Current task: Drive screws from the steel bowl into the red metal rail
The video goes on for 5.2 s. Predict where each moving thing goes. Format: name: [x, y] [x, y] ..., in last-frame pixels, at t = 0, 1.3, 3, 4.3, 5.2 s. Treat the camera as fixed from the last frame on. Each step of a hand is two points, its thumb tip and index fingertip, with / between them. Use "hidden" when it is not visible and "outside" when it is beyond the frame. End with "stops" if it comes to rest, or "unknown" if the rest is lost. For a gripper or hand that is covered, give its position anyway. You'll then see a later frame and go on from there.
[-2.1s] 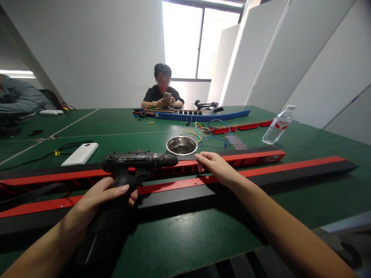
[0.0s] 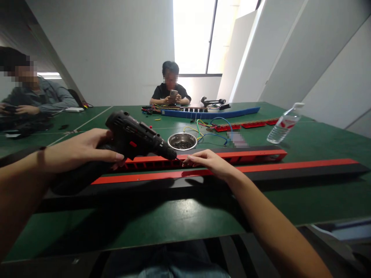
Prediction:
black cordless drill: [123, 144] [167, 122] [125, 143] [140, 160] [136, 158]
long red and black metal rail: [187, 181] [187, 181] [164, 184] [153, 182] [153, 182]
small dark screw: [184, 162] [187, 173] hidden hidden hidden
left hand: [125, 158]/[131, 147] [149, 122]/[153, 120] [137, 154]/[135, 138] [149, 160]/[150, 166] [147, 156]/[147, 162]
right hand: [189, 158]/[185, 165] [188, 159]/[186, 170] [237, 187]/[241, 169] [199, 133]/[202, 146] unknown

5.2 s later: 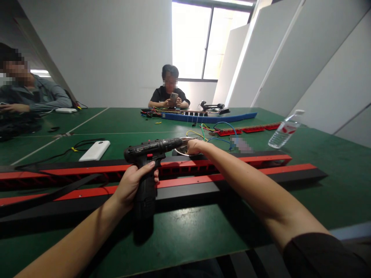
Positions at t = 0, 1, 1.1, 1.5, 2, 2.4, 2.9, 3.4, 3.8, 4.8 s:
small dark screw: hidden [200, 149] [207, 146] stops
left hand: [158, 163]/[157, 170] [160, 167]/[159, 169] [161, 168]/[160, 170] [160, 169]/[159, 175] [159, 170]/[159, 176] stops

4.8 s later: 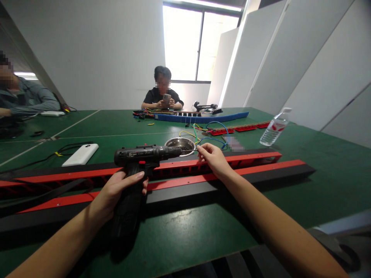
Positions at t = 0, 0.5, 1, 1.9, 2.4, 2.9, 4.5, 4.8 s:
black cordless drill: [135, 172] [135, 172] [136, 173] [135, 173] [133, 172] [115, 159] [174, 130] [146, 136]
small dark screw: [197, 148] [197, 149] [197, 149] [196, 149] [196, 150] [189, 176] [190, 186] hidden
left hand: [147, 173]/[147, 180] [147, 174]/[147, 180] [147, 174]/[147, 181] [147, 174]/[147, 182] [146, 173]/[144, 180] [121, 175]/[127, 156] [169, 145]/[162, 128] unknown
right hand: [196, 146]/[199, 153] [196, 146]/[200, 153] [196, 146]/[200, 153] [196, 146]/[200, 153] [195, 148]/[200, 155] [195, 184]/[188, 178] [244, 186]/[245, 169] [238, 187]/[242, 170]

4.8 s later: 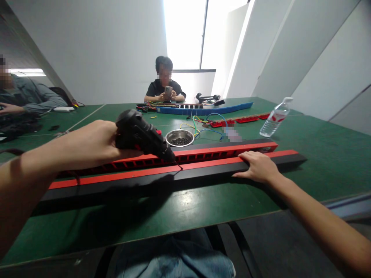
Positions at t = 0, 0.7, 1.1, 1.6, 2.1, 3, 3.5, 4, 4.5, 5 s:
black cordless drill: [146, 127] [84, 142] [136, 154] [137, 158] [131, 156] [132, 156] [132, 156] [133, 158] stops
long red and black metal rail: [150, 179] [110, 185] [113, 186] [115, 183] stops
small dark screw: hidden hidden hidden hidden hidden hidden [182, 135] [190, 139] stops
right hand: [232, 174]/[237, 159] [198, 179]/[208, 163] [190, 186]/[202, 169] [198, 130]/[198, 145] [187, 130]/[189, 136] [179, 141]/[181, 144] [180, 137]/[181, 137] [190, 139]/[191, 142] [193, 137]/[194, 140] [192, 137]/[194, 144]

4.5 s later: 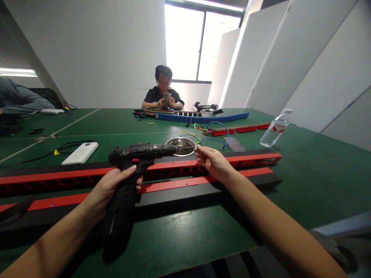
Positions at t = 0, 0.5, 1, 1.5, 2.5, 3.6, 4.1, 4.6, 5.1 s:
left hand: [140, 168]/[141, 176] [141, 170]/[142, 177] [141, 170]/[142, 177] [140, 172]/[141, 176] [141, 175]/[142, 176] stops
right hand: [197, 146]/[197, 150] [196, 147]/[197, 154] [197, 146]/[199, 157] stops

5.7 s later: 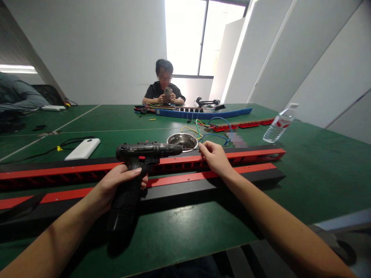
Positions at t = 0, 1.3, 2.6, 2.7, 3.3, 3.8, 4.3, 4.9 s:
black cordless drill: [135, 171] [135, 171] [135, 171] [135, 171] [135, 171] [135, 170] [130, 169] [120, 158]
small dark screw: [199, 146] [199, 147] [199, 147] [198, 147] [199, 147] [199, 147] [198, 146] [191, 152]
left hand: [144, 170]/[146, 173] [144, 171]/[146, 174] [145, 171]/[146, 175] [144, 171]/[146, 174] [145, 171]/[146, 174] [144, 170]/[146, 173] [144, 174]/[143, 177] [134, 164]/[127, 166]
right hand: [198, 143]/[203, 154] [198, 143]/[202, 154] [198, 143]/[202, 154] [198, 143]/[202, 154] [198, 143]/[202, 154] [198, 143]/[202, 154] [198, 142]/[202, 153] [191, 152]/[194, 158]

